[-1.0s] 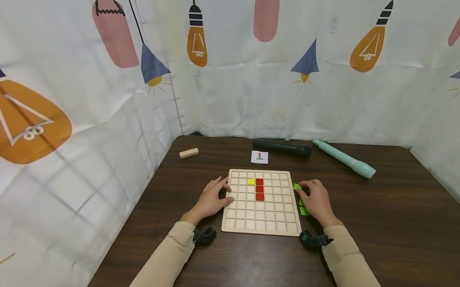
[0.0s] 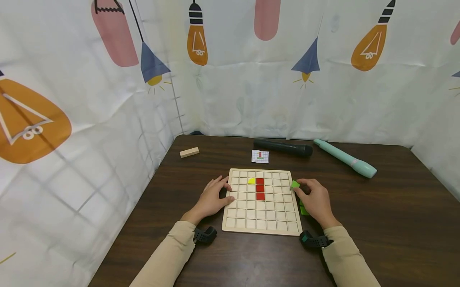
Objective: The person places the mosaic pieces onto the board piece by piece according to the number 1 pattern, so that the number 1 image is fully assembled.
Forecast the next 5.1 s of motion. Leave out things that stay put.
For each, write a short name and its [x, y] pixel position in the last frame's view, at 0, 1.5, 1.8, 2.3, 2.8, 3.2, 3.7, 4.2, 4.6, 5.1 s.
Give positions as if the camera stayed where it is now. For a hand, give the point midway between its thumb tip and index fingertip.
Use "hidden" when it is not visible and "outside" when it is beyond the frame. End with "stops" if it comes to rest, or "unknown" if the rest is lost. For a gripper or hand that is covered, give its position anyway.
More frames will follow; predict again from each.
green square mosaic tile: [295, 185] [264, 196] [260, 198] [255, 201] [253, 203] stops
right hand: [290, 186] [257, 199] [253, 201] [248, 204] [245, 205] [245, 206] [245, 205] [245, 206] [247, 203] [259, 198]

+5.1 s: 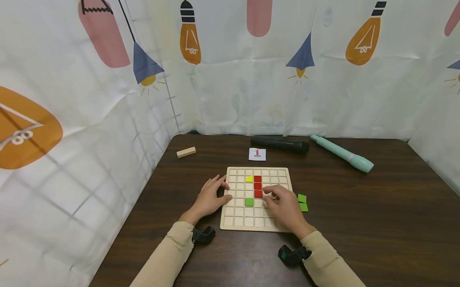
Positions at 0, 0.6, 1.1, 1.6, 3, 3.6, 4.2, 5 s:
green square mosaic tile: [302, 199] [302, 199] [302, 199] [301, 198] [297, 190] [287, 192] [275, 194] [263, 200]
right hand: [256, 196] [282, 185] [297, 190] [295, 198] [293, 192] [281, 196] [268, 197] [256, 203]

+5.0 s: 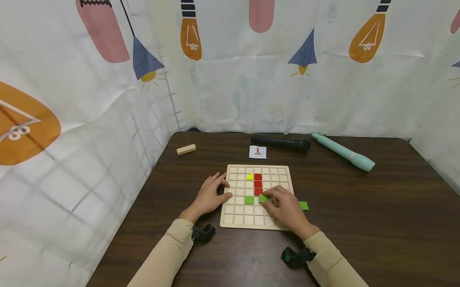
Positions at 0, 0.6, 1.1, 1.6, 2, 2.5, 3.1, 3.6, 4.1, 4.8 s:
right hand: [256, 202] [253, 202] [252, 203] [251, 202] [252, 202] [255, 200] [274, 190] [289, 189] [303, 189] [303, 199]

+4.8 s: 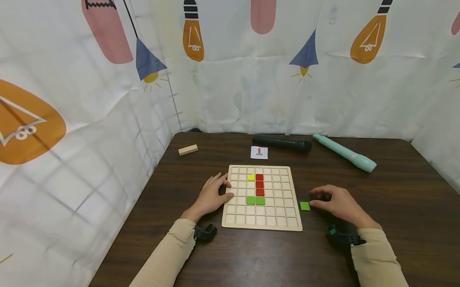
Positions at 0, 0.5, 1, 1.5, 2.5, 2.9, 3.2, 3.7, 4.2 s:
green square mosaic tile: [305, 206] [304, 205] [304, 198] [298, 193] [279, 197] [275, 199] [273, 200] stops
right hand: [305, 200] [298, 207] [298, 201] [294, 196] [273, 200] [269, 201] [267, 202] stops

